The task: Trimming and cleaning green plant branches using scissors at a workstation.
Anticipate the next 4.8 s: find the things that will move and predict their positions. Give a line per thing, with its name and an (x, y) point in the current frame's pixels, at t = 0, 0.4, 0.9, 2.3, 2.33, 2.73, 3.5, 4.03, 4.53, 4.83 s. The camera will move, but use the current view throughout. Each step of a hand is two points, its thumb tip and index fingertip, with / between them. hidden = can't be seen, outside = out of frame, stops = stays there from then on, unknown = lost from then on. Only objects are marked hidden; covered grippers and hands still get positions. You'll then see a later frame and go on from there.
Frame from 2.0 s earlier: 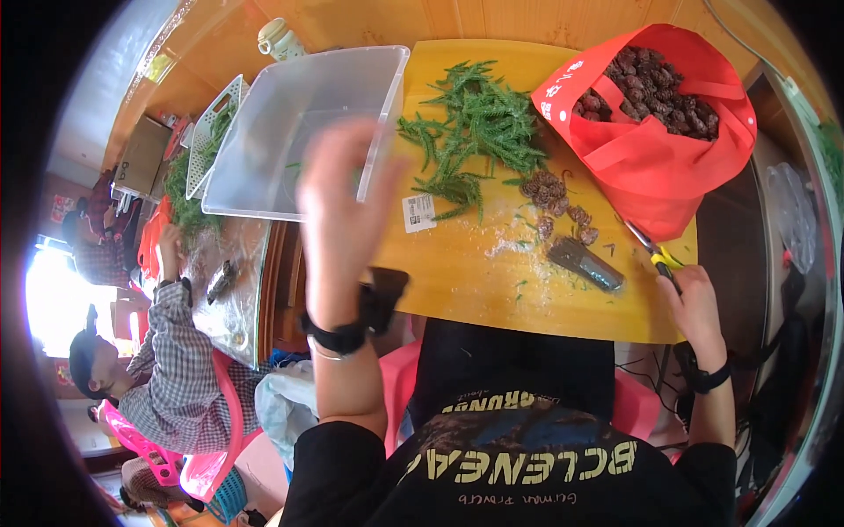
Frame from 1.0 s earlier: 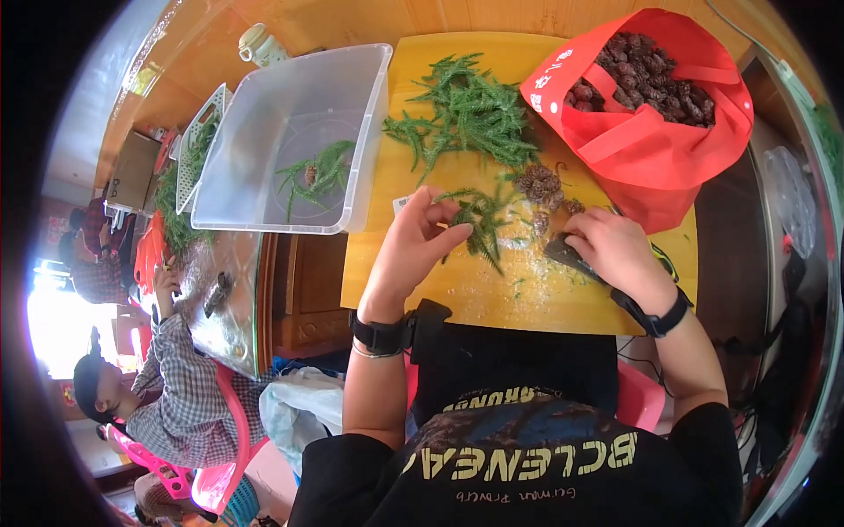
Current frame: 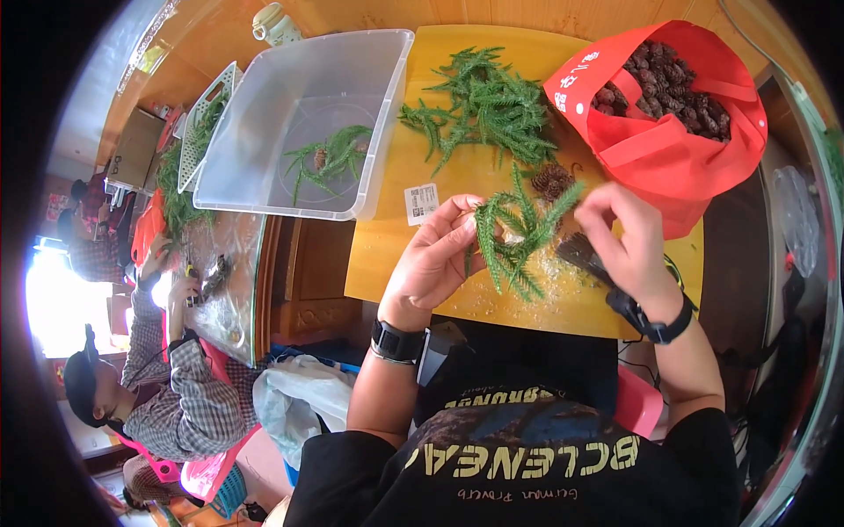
yellow and black needle-nose pliers: (671, 267) (671, 267) (671, 267) (647, 256) (648, 256) (667, 279) (619, 269) (608, 267) (582, 256) (566, 256)
green pine sprig ring: (517, 233) (541, 217) (537, 257) (547, 264) (547, 264) (564, 264) (565, 280) (564, 291) (547, 285) (536, 287)
left hand: (470, 223)/(480, 203) (505, 239)/(498, 197) (567, 281)/(540, 198) (534, 246)/(534, 229) (533, 246)/(534, 229) (554, 252)/(554, 230) (566, 267)/(556, 241) (567, 274)/(558, 254) (542, 262)/(539, 250) (530, 262)/(528, 251)
right hand: (578, 217)/(583, 215) (562, 246)/(578, 229) (573, 256)/(573, 242) (653, 280)/(665, 266) (654, 280)/(665, 268) (661, 313)/(669, 301) (630, 304)/(643, 292) (631, 290)/(636, 279) (601, 284)/(609, 270) (588, 281)/(593, 265)

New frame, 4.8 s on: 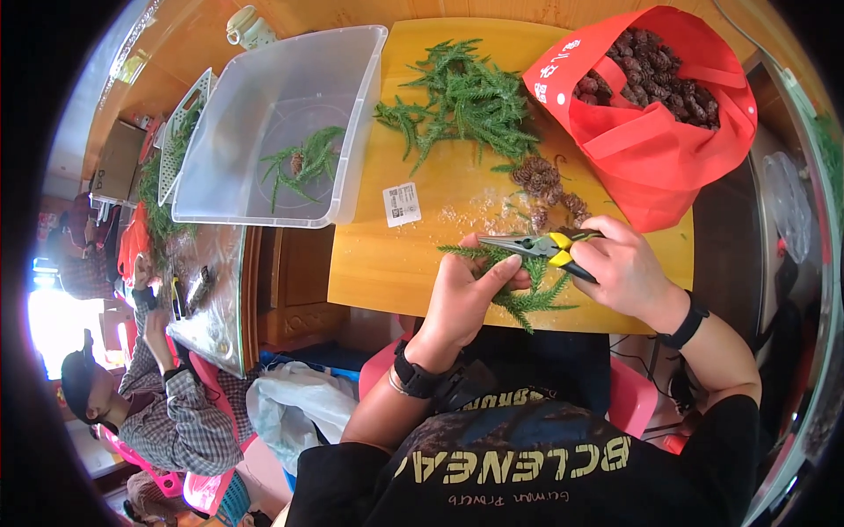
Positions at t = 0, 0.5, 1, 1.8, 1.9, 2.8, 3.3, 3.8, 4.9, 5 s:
yellow and black needle-nose pliers: (551, 248) (554, 248) (558, 248) (560, 257) (560, 256) (554, 246) (618, 226) (646, 246) (683, 267) (683, 267)
green pine sprig ring: (521, 282) (520, 282) (525, 282) (528, 291) (528, 290) (499, 269) (495, 274) (470, 239) (460, 217) (460, 217)
small frosted pine cone: (538, 217) (538, 217) (538, 217) (538, 217) (538, 217) (538, 217) (538, 217) (538, 217) (518, 212) (512, 209)
left hand: (514, 257)/(511, 245) (518, 258)/(510, 247) (519, 259)/(511, 249) (518, 268)/(506, 256) (517, 269)/(505, 257) (491, 249)/(484, 242) (492, 262)/(485, 244) (467, 222)/(446, 186) (523, 222)/(514, 204) (521, 220)/(512, 200)
right hand: (576, 273)/(581, 257) (581, 277)/(589, 263) (589, 270)/(594, 259) (583, 281)/(592, 265) (580, 280)/(591, 264) (567, 277)/(588, 269) (624, 259)/(625, 251) (652, 277)/(664, 269) (573, 173)/(572, 175) (599, 171)/(597, 168)

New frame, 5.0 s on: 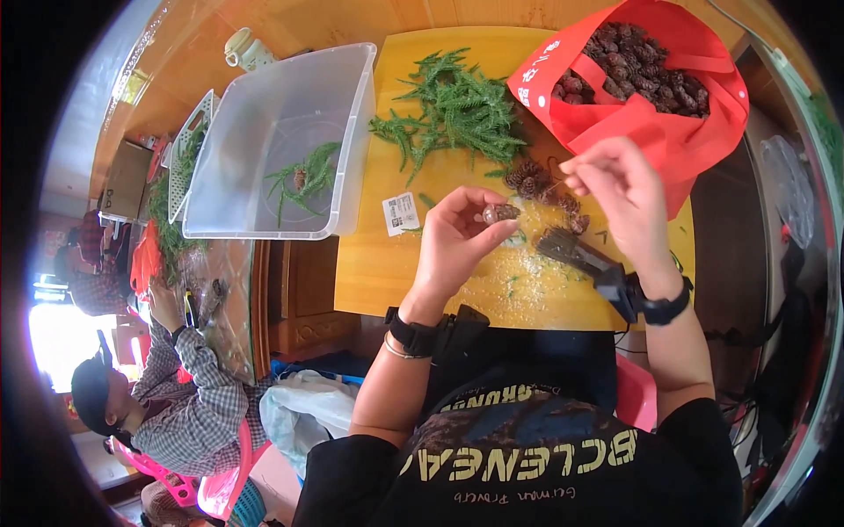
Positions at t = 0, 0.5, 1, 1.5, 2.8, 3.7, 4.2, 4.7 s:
small frosted pine cone: (500, 213) (514, 240) (522, 253) (525, 258) (528, 269) (537, 299) (541, 272) (535, 268)
thin brown wire: (554, 184) (548, 243) (540, 263) (544, 259) (548, 263) hidden hidden (552, 256)
left hand: (512, 224)/(503, 204) (535, 259)/(529, 207) (544, 280)/(518, 241) (552, 287)/(519, 243) (501, 266)/(526, 249) (534, 290)/(537, 288) (544, 276)/(544, 266) (527, 266)/(527, 250)
right hand: (583, 170)/(581, 167) (565, 246)/(571, 233) (565, 270)/(554, 257) (564, 268)/(555, 255) (564, 266)/(565, 254) (568, 290)/(529, 269) (583, 271)/(563, 250) (576, 260)/(579, 225)

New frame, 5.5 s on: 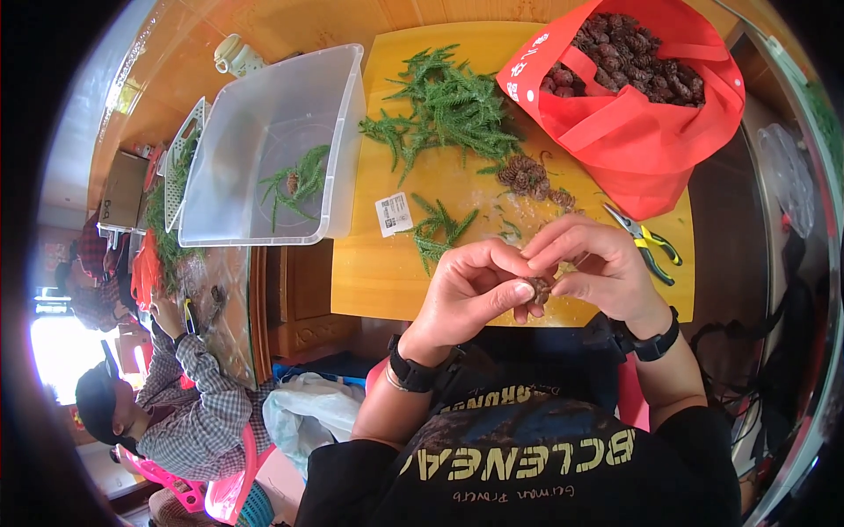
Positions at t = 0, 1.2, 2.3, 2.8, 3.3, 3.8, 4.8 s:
yellow and black needle-nose pliers: (642, 237) (642, 237) (642, 237) (637, 240) (655, 256) (598, 272) (590, 270)
small frosted pine cone: (535, 290) (547, 281) (543, 272) (524, 261) (523, 247) (523, 254) (523, 244)
thin brown wire: (549, 274) (559, 272) (552, 267) (522, 229) (520, 217) (522, 220) (531, 214)
left hand: (524, 288)/(530, 274) (543, 288)/(544, 269) (549, 284)/(539, 264) (510, 251)/(512, 248) (504, 241)/(507, 234) (507, 247)/(509, 238) (516, 252)/(510, 233)
right hand: (556, 294)/(540, 266) (560, 284)/(570, 270) (552, 272)/(568, 265) (642, 258)/(653, 243) (655, 286)/(669, 283) (607, 307)/(629, 301) (592, 298)/(613, 302)

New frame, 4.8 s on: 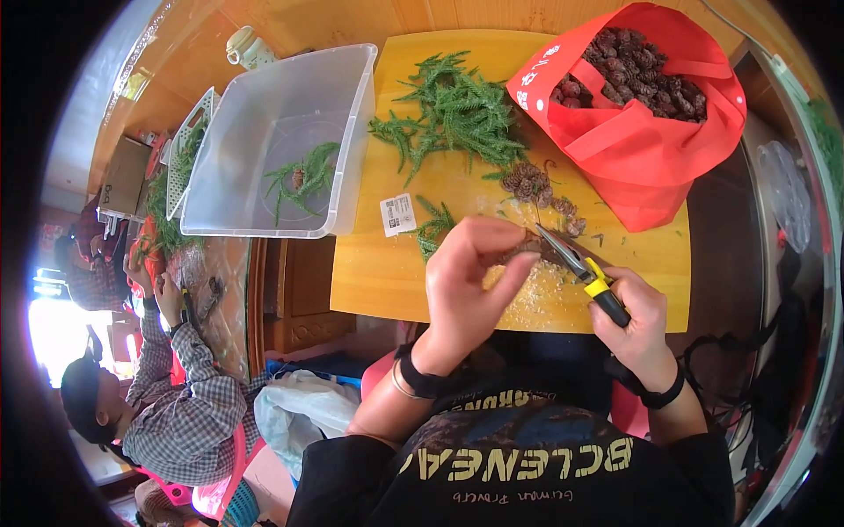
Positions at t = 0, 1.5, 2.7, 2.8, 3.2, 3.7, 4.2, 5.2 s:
yellow and black needle-nose pliers: (591, 275) (629, 244) stops
green pine sprig ring: (435, 227) (435, 227) (490, 254) (492, 255) (493, 253) (508, 250) (515, 256) (518, 251)
small frosted pine cone: (529, 246) (529, 259) (541, 261) (541, 260) (539, 273) (551, 269) (565, 266) (544, 262)
thin brown wire: (538, 217) (520, 225) hidden hidden hidden hidden hidden hidden
left hand: (521, 254)/(516, 235) (513, 254)/(521, 239) (478, 253)/(471, 240) (480, 256)/(475, 238) (514, 253)/(503, 224) (487, 228)/(492, 199) (497, 249)/(488, 230) (516, 261)/(509, 249)
right hand: (592, 303)/(612, 307) (639, 272)/(649, 260) (549, 272)/(535, 245) (548, 274)/(534, 247) (540, 285)/(536, 258) (548, 284)/(545, 257) (569, 280)/(565, 254) (545, 278)/(563, 212)

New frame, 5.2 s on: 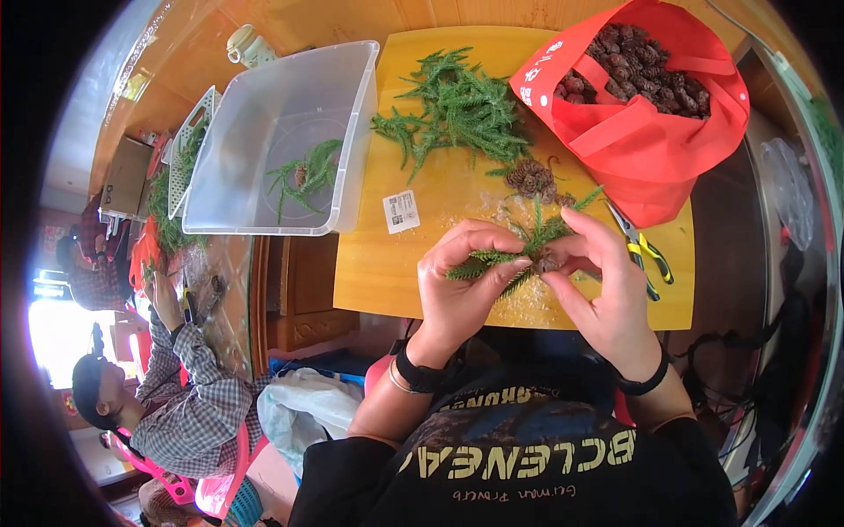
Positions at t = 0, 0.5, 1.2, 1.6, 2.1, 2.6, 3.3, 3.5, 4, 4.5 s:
green pine sprig ring: (522, 250) (521, 247) (508, 252) (503, 251) (502, 245) (508, 259) (511, 279) (510, 281) (510, 285) (506, 278)
left hand: (520, 259)/(513, 248) (524, 260)/(513, 248) (511, 254)/(504, 239) (520, 264)/(504, 241) (515, 263)/(492, 231) (515, 274)/(497, 239) (519, 293)/(512, 270) (521, 296)/(515, 273) (532, 295)/(528, 269) (529, 283)/(520, 263)
right hand: (550, 277)/(568, 210) (544, 265)/(550, 201) (532, 263)/(533, 223) (531, 260)/(531, 222) (536, 265)/(521, 215) (538, 274)/(536, 235) (540, 282)/(534, 250) (535, 288)/(536, 256) (542, 277)/(550, 260) (541, 277)/(552, 260)

